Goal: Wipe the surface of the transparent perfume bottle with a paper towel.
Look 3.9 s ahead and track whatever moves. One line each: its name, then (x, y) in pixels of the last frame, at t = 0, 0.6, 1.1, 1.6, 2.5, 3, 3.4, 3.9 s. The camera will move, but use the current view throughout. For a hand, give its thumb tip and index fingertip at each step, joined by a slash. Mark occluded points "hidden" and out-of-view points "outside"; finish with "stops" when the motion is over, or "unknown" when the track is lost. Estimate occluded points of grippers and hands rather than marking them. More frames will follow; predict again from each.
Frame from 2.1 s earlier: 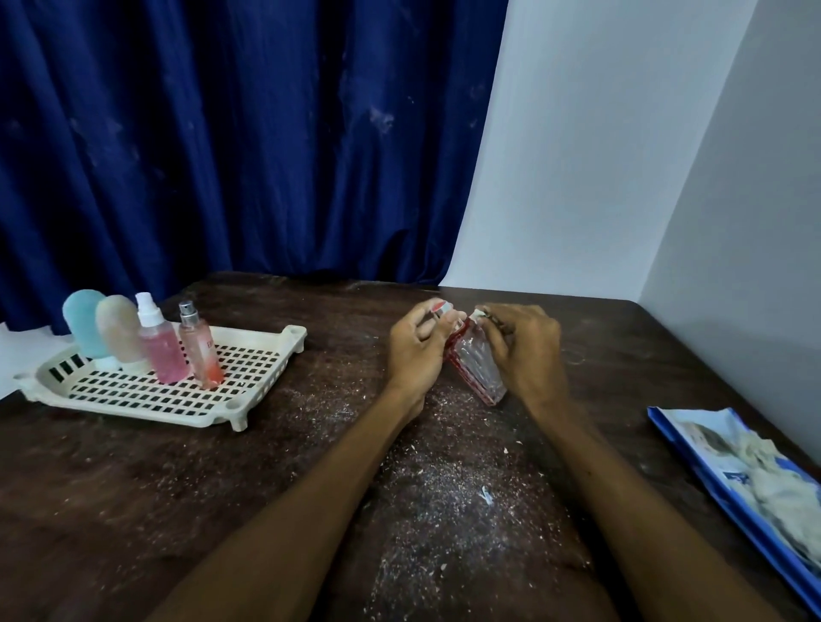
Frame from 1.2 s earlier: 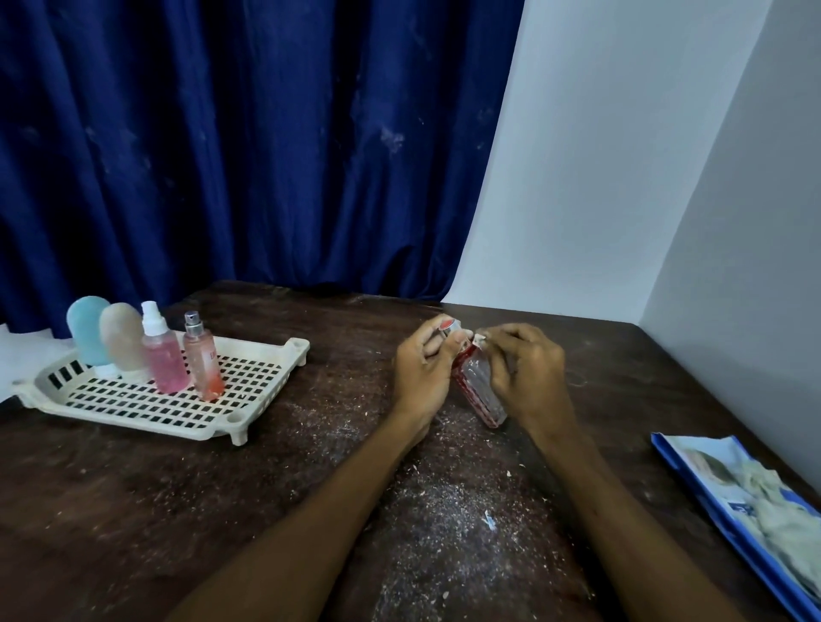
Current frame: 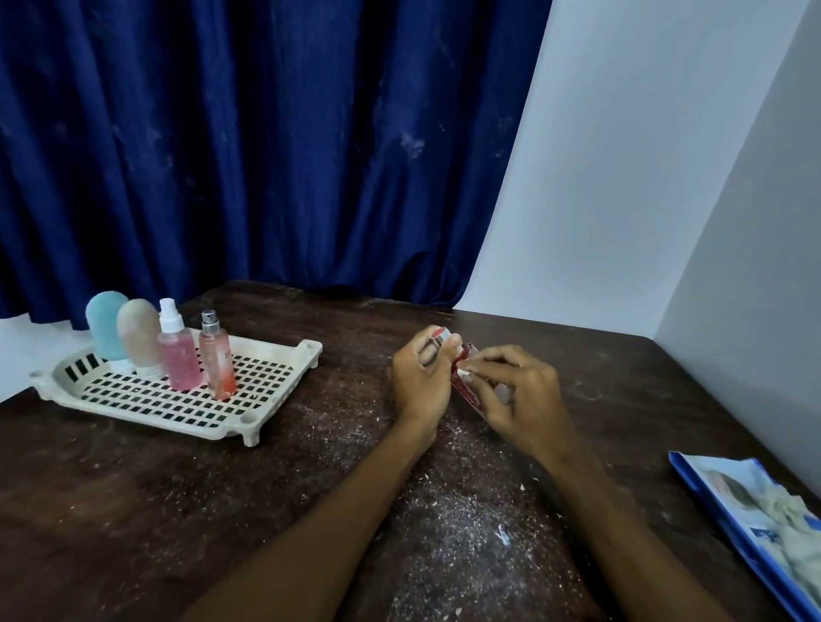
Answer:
transparent perfume bottle with red edges: (468, 381) (474, 387) (484, 387) (474, 381) (470, 384) stops
small white paper towel wad: (463, 375) (475, 369) (494, 360) (491, 362) (501, 392) (496, 402) (483, 392) (489, 391)
left hand: (456, 338)/(440, 325) (464, 341)/(468, 340) (471, 341)/(479, 333) (457, 335)/(466, 335) (443, 339)/(450, 339) (436, 340)/(445, 346) stops
right hand: (470, 379)/(463, 361) (481, 374)/(475, 355) (502, 367)/(496, 350) (496, 370)/(491, 353) (502, 390)/(498, 379) (495, 404)/(492, 395) (484, 395)/(479, 384) (486, 394)/(484, 383)

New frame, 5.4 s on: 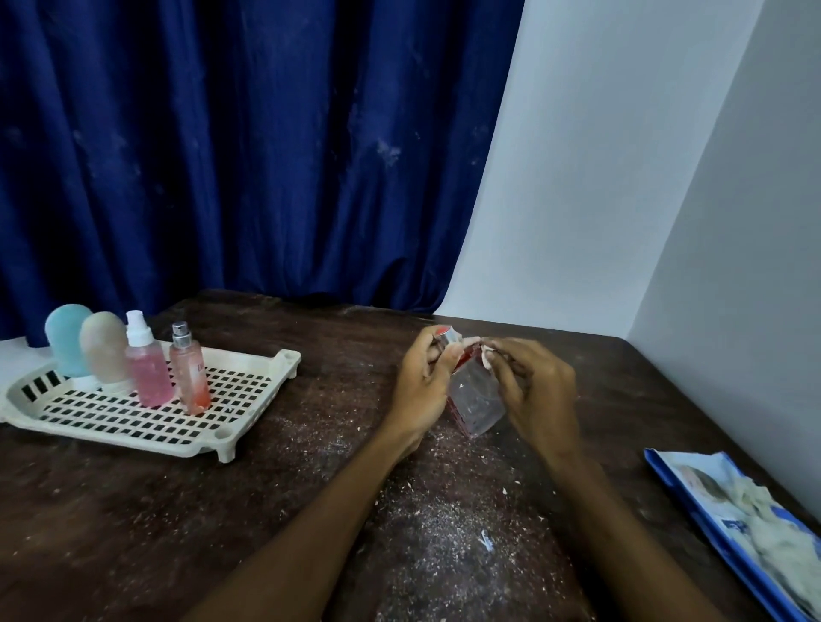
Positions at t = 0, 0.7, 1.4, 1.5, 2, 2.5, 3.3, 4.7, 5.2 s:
transparent perfume bottle with red edges: (471, 390) (447, 375) (445, 388) (442, 388) (447, 394) (421, 388) (436, 397) (441, 402) (448, 400)
small white paper towel wad: (486, 355) (444, 415) (481, 370) (475, 376) (456, 361) (437, 387) (436, 369) (442, 362) (458, 357)
left hand: (454, 340)/(455, 329) (435, 340)/(437, 340) (411, 346)/(417, 325) (405, 344)/(413, 324) (421, 323)/(434, 316) (394, 326)/(409, 338) (411, 336)/(458, 352) (418, 336)/(453, 353) (425, 337)/(454, 354)
right hand: (493, 358)/(489, 340) (447, 409)/(436, 401) (484, 372)/(482, 349) (479, 379)/(474, 358) (470, 363)/(462, 342) (450, 388)/(439, 371) (439, 380)/(439, 356) (445, 372)/(445, 354) (457, 358)/(461, 346)

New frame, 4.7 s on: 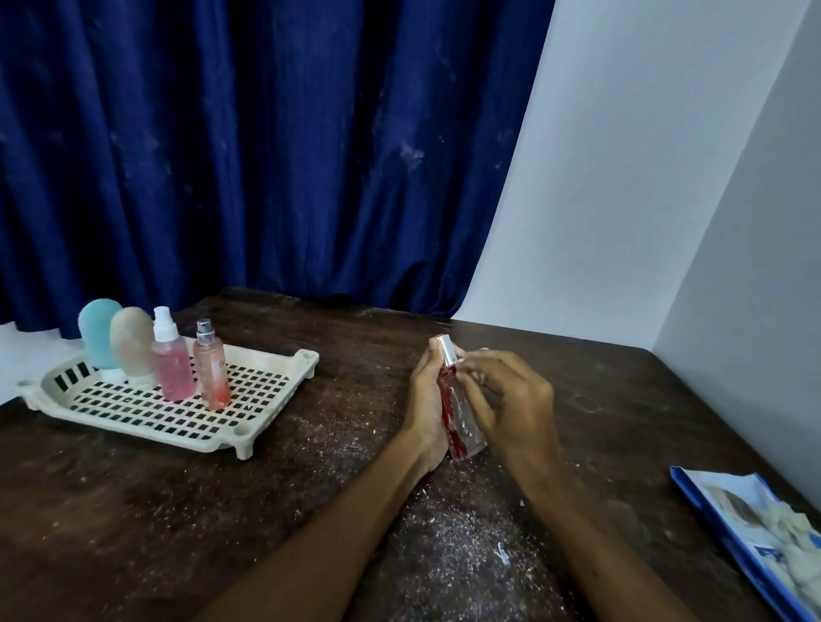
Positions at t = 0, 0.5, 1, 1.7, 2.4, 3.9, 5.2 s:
transparent perfume bottle with red edges: (458, 408) (465, 406) (464, 407) (457, 405) (456, 405) (450, 396) (438, 389)
small white paper towel wad: (460, 367) (477, 362) (475, 362) (455, 365) (447, 390) (475, 423) (486, 398)
left hand: (437, 340)/(471, 358) (443, 341)/(473, 360) (440, 341)/(469, 359) (437, 339)/(469, 355) (435, 339)/(463, 358) (419, 343)/(446, 357) (404, 334)/(418, 336)
right hand: (463, 377)/(463, 359) (476, 363)/(480, 351) (477, 366)/(476, 351) (458, 373)/(458, 356) (454, 391)/(452, 372) (463, 427)/(458, 409) (489, 395)/(488, 384)

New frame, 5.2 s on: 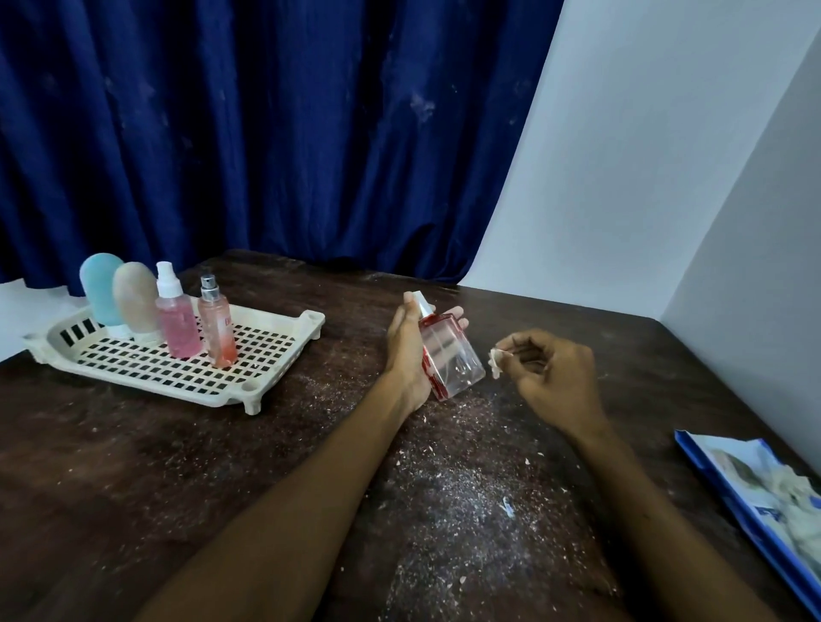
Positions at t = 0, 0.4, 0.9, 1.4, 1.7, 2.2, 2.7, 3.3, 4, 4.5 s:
small white paper towel wad: (495, 362) (472, 379) (482, 368) (481, 370) (474, 378) (479, 370) (472, 365) (473, 376) (489, 350) (474, 365)
left hand: (413, 297)/(426, 299) (409, 293)/(425, 298) (416, 291)/(433, 294) (420, 290)/(431, 290) (422, 288)/(429, 291) (422, 289)/(430, 288) (425, 289)/(436, 290) (429, 291)/(439, 298) (438, 291)/(454, 292) (428, 290)/(435, 289)
right hand: (498, 358)/(498, 348) (470, 381)/(469, 364) (478, 369)/(484, 364) (481, 367)/(484, 360) (471, 379)/(473, 366) (474, 369)/(478, 357) (471, 363)/(472, 352) (471, 373)/(475, 359) (492, 350)/(490, 336) (477, 376)/(474, 344)

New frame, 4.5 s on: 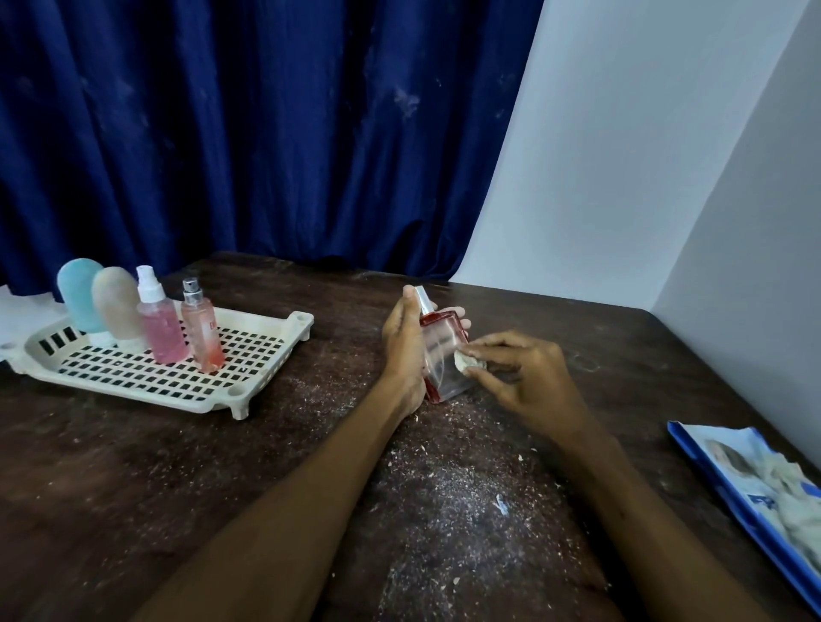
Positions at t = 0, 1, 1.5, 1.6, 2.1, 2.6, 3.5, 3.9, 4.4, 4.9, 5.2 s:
transparent perfume bottle with red edges: (443, 351) (454, 358) (445, 354) (452, 357) (433, 343) (443, 348) (423, 333) (419, 333) (425, 335) (443, 334) (442, 345)
small white paper towel wad: (464, 362) (473, 332) (480, 350) (474, 339) (482, 344) (482, 334) (468, 328) (458, 357) (473, 338) (474, 340) (476, 332)
left hand: (416, 287)/(424, 286) (428, 289)/(448, 306) (407, 286)/(457, 319) (421, 283)/(460, 319) (383, 289)/(444, 306) (401, 285)/(466, 306) (370, 301)/(426, 296) (368, 297)/(424, 296) (406, 277)/(415, 288) (443, 277)/(448, 273) (439, 279)/(453, 292)
right hand: (468, 373)/(464, 340) (478, 341)/(476, 322) (477, 353)/(472, 336) (478, 344)/(474, 326) (484, 347)/(473, 332) (485, 335)/(480, 313) (472, 335)/(473, 331) (454, 355)/(456, 355) (478, 337)/(474, 322) (477, 337)/(475, 327) (480, 328)/(476, 317)

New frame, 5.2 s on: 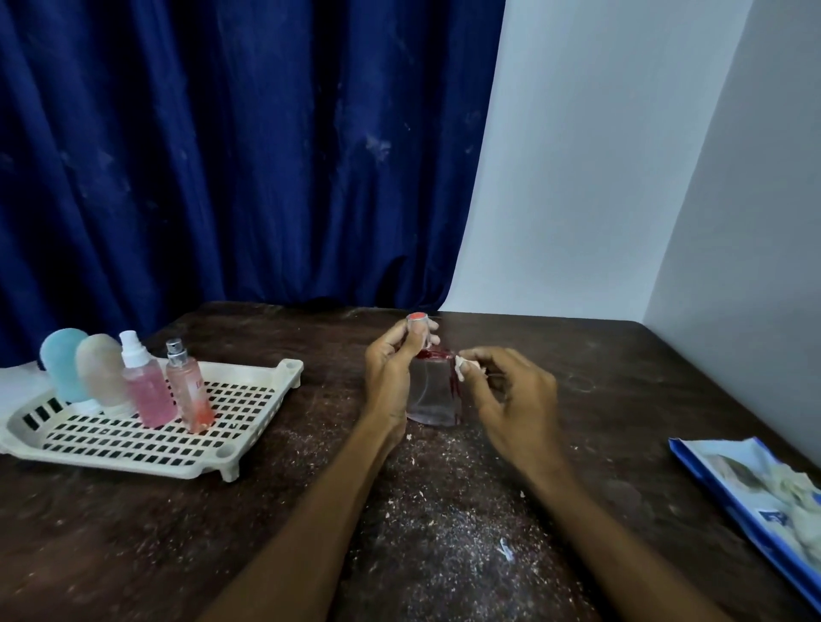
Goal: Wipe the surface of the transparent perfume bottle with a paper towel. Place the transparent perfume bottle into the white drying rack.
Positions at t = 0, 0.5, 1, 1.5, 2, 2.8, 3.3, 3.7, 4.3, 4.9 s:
transparent perfume bottle with red edges: (432, 383) (451, 396) (445, 399) (448, 400) (437, 398) (434, 392) (430, 380) (438, 374) (299, 333) (220, 388)
small white paper towel wad: (464, 367) (464, 354) (466, 356) (476, 350) (443, 372) (448, 374) (487, 376) (503, 391) (497, 395) (490, 395)
left hand: (423, 317)/(438, 328) (445, 326)/(472, 328) (433, 327)/(469, 336) (460, 326)/(456, 341) (443, 323)/(453, 328) (403, 322)/(427, 328) (439, 328)/(431, 312) (448, 385)/(423, 361) (314, 343)/(289, 341) (233, 395)/(203, 406)
right hand: (468, 363)/(463, 352) (473, 357)/(471, 336) (465, 354)/(465, 340) (472, 349)/(475, 333) (441, 376)/(440, 356) (454, 373)/(454, 370) (494, 376)/(496, 370) (510, 390)/(513, 386) (504, 394)/(507, 390) (498, 394)/(501, 388)

